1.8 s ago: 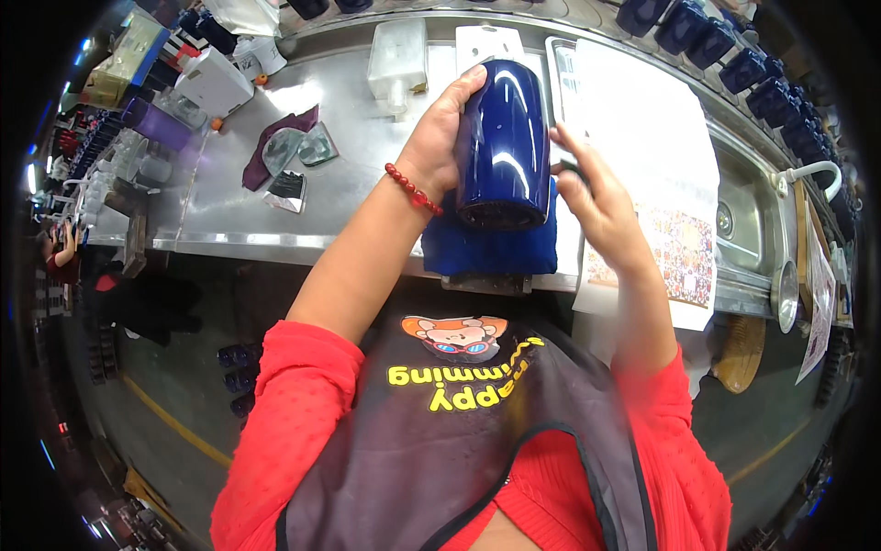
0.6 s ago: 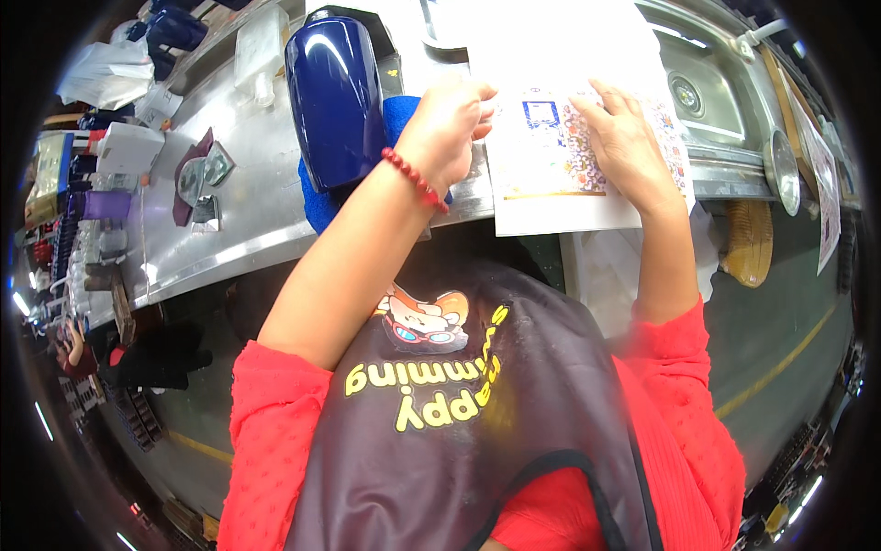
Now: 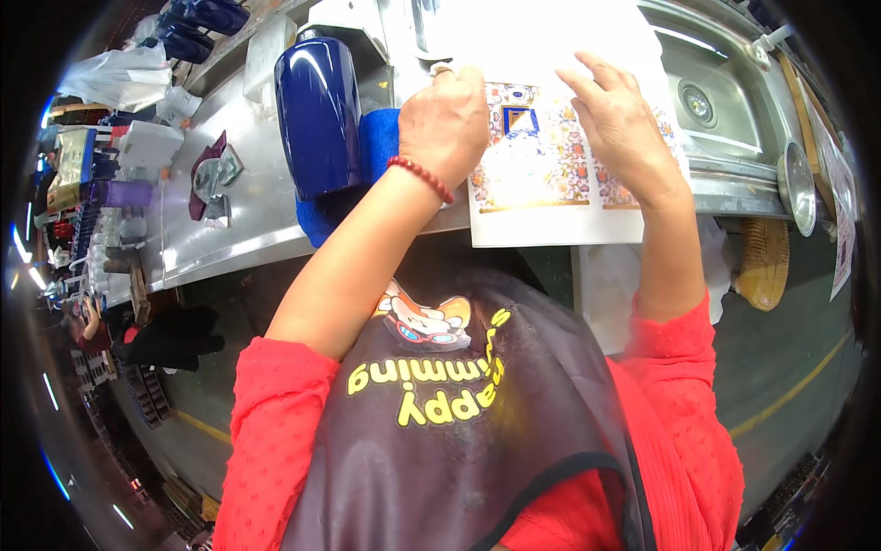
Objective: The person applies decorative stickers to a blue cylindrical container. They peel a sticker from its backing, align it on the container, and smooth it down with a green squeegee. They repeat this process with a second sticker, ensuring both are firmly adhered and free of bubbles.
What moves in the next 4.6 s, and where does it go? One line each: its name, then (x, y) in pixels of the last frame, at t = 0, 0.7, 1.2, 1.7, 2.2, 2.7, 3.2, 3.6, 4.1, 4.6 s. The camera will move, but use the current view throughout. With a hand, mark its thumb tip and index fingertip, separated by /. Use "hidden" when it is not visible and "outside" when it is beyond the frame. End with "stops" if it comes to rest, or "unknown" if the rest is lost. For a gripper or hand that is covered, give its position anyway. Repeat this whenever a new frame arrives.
dark blue ceramic bottle: (319, 117) (319, 117) (349, 120) (350, 104) (375, 123) (375, 123) (375, 123) (379, 126) (377, 124) (374, 115)
floral sticker with gold characters: (527, 143) (498, 16) outside outside (124, 172) (310, 124) (316, 115) (306, 113) stops
left hand: (480, 92)/(466, 94) (317, 53)/(315, 52) (359, 201)/(296, 130) (346, 189)/(287, 124) (198, 135)/(202, 77) (289, 91)/(306, 102) (291, 85)/(308, 89) (305, 129)/(298, 78) (302, 132)/(297, 79) (313, 170)/(300, 87)
right hand: (576, 102)/(563, 70) outside outside outside (191, 58)/(226, 12) (341, 60)/(364, 51) (358, 34)/(380, 31) (344, 111)/(364, 55) (342, 117)/(361, 50) (365, 181)/(361, 64)

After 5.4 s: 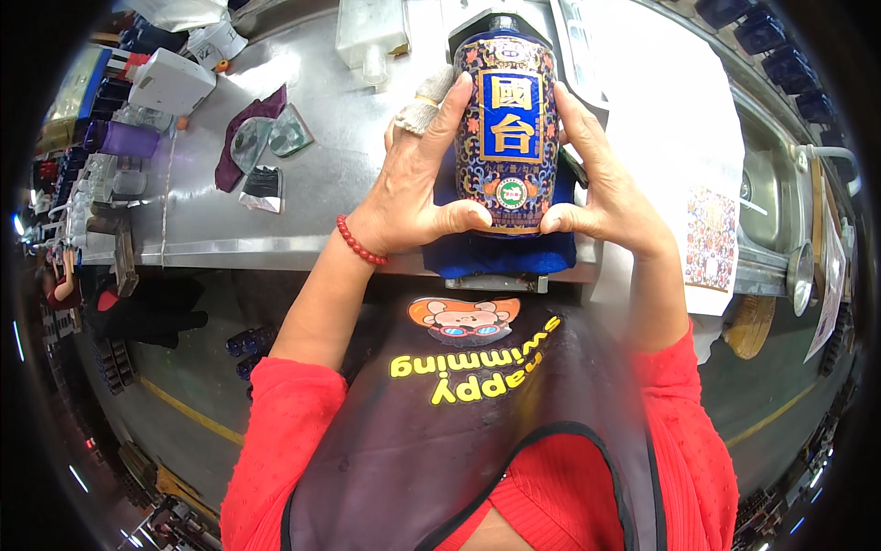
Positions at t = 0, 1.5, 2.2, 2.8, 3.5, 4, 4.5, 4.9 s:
green squeegee: hidden hidden hidden hidden (501, 95) (565, 104) (581, 79) (560, 48)
left hand: (493, 233)/(469, 85) (488, 198)/(455, 61) (479, 227)/(465, 69) (479, 229)/(464, 73) (485, 240)/(447, 99) (523, 193)/(473, 63) (460, 119)/(442, 61) (527, 265)/(476, 115)

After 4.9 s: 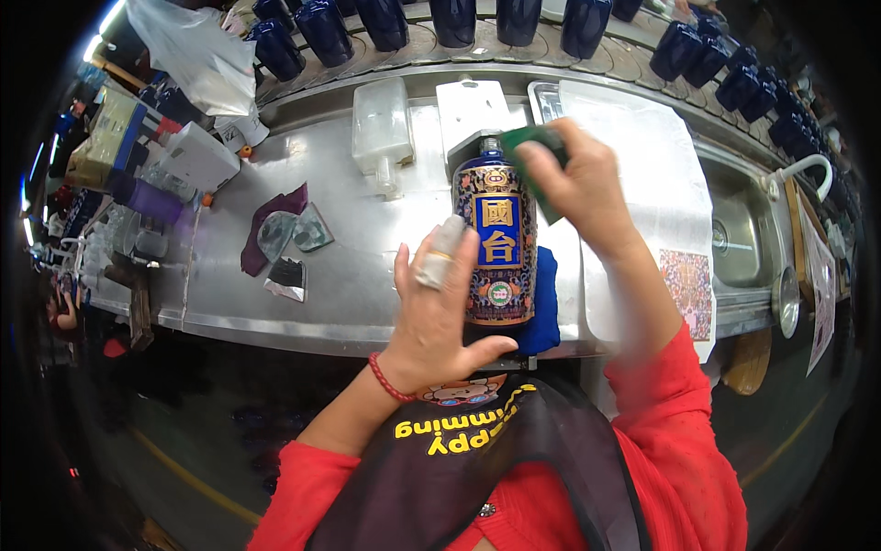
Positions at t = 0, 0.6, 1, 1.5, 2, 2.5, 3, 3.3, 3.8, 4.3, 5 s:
green squeegee: (534, 163) (558, 266) (552, 286) (543, 311) (510, 249) (508, 194) (551, 207) (499, 310) (520, 257) (550, 311) (543, 262)
left hand: (516, 347)/(469, 230) (487, 318)/(484, 252) (482, 312)/(514, 281) (484, 315)/(494, 263) (492, 315)/(468, 249) (495, 318)/(470, 251) (492, 321)/(459, 248) (484, 317)/(458, 245) (498, 315)/(442, 229) (510, 319)/(444, 224) (512, 331)/(446, 230)
right hand: (525, 150)/(534, 145) (550, 280)/(552, 237) (530, 296)/(530, 251) (522, 348)/(511, 320) (514, 235)/(520, 207) (509, 173)/(512, 152) (556, 189)/(549, 180) (525, 304)/(502, 291) (535, 279)/(523, 255) (541, 325)/(534, 297) (558, 290)/(560, 270)

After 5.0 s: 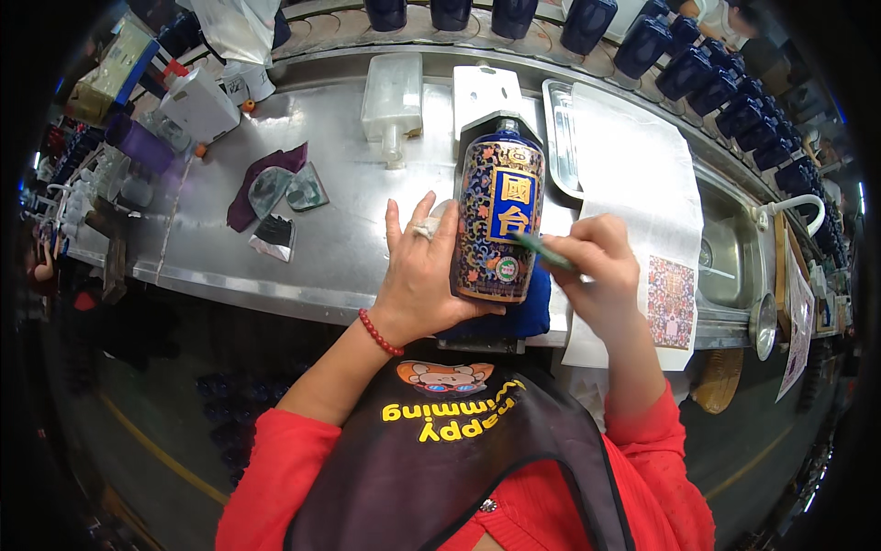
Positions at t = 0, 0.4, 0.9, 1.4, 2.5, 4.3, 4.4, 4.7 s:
green squeegee: (541, 249) (468, 253) (564, 163) (540, 204) (541, 187) (557, 275) (543, 283) (528, 317)
left hand: (503, 313)/(450, 203) (502, 309)/(457, 204) (492, 315)/(449, 208) (506, 325)/(462, 194) (497, 242)/(483, 166) (481, 307)/(441, 187) (482, 312)/(443, 189) (482, 304)/(450, 194)
right hand: (552, 279)/(558, 259) (487, 257)/(500, 251) (541, 190)/(539, 163) (539, 216)/(540, 196) (549, 166)/(543, 131) (551, 285)/(562, 264) (543, 293)/(552, 274) (532, 325)/(540, 309)

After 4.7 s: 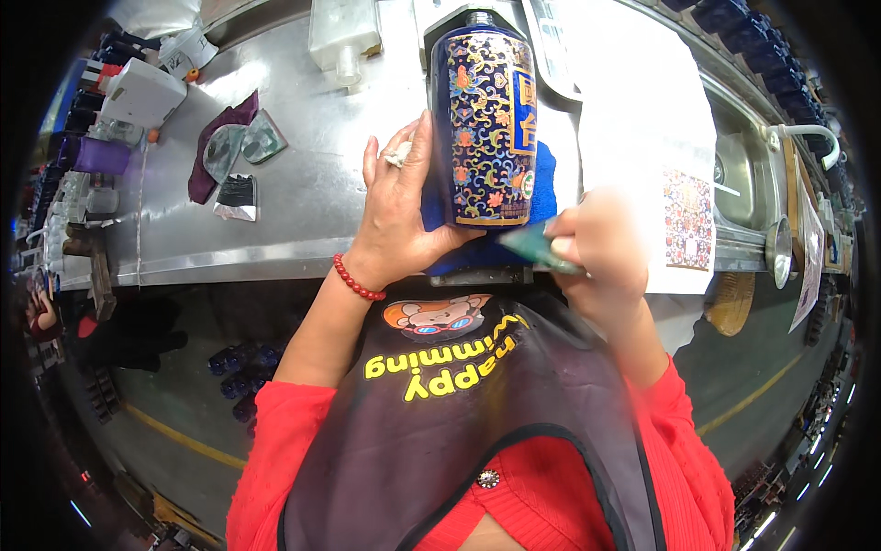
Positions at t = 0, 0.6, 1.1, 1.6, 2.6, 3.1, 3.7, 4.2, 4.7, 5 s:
floral sticker with gold characters: (491, 129) (511, 128) (514, 118) (516, 107) (516, 104) (511, 132) (510, 68) (512, 154) (515, 138) (518, 163)
green squeegee: (537, 248) (539, 219) (544, 192) (530, 188) (537, 181) (546, 146) (529, 136) (538, 102) (545, 84) (523, 76)
left hand: (482, 233)/(426, 111) (490, 226)/(441, 110) (500, 232)/(429, 116) (497, 227)/(431, 118) (496, 226)/(433, 118) (506, 231)/(432, 122) stops
right hand: (543, 254)/(552, 239) (531, 256)/(530, 240) (555, 167)/(559, 140) (537, 163)/(538, 131) (547, 155)/(548, 118) (555, 127)/(547, 85) (542, 114)/(529, 74) (544, 84)/(532, 48) (550, 61)/(538, 32) (537, 51)/(531, 23)

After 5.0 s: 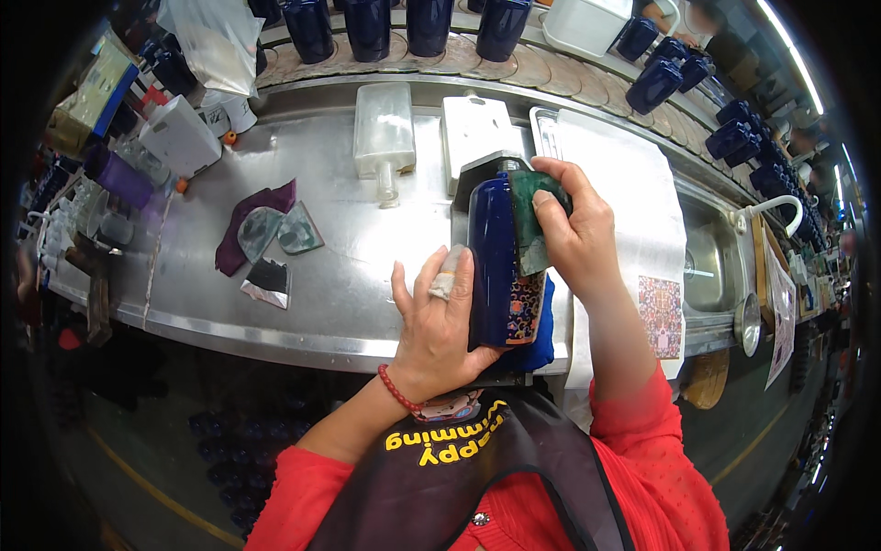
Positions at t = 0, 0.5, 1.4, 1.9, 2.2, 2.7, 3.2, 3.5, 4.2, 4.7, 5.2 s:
floral sticker with gold characters: (524, 287) (519, 249) (504, 261) (506, 258) (508, 262) (506, 261) (507, 274) (501, 262) stops
green squeegee: (535, 216) (497, 294) (525, 244) (560, 328) (551, 329) (539, 291) (500, 235) (513, 293) (567, 211) (562, 238) (544, 267)
left hand: (509, 344)/(466, 253) (504, 345)/(465, 253) (503, 342)/(452, 256) (503, 339)/(457, 251) (488, 331)/(454, 248) (483, 325)/(448, 252) (505, 351)/(508, 303) (491, 348)/(468, 313) (505, 342)/(515, 272) (499, 340)/(473, 259) (507, 338)/(477, 252)
right hand: (548, 197)/(544, 170) (526, 310)/(518, 297) (541, 277)/(533, 259) (549, 337)/(545, 326) (552, 344)/(551, 329) (542, 301)/(540, 279) (516, 225)/(517, 209) (512, 280)/(515, 264) (557, 200)/(557, 178) (562, 226)/(562, 203) (550, 250)/(548, 230)

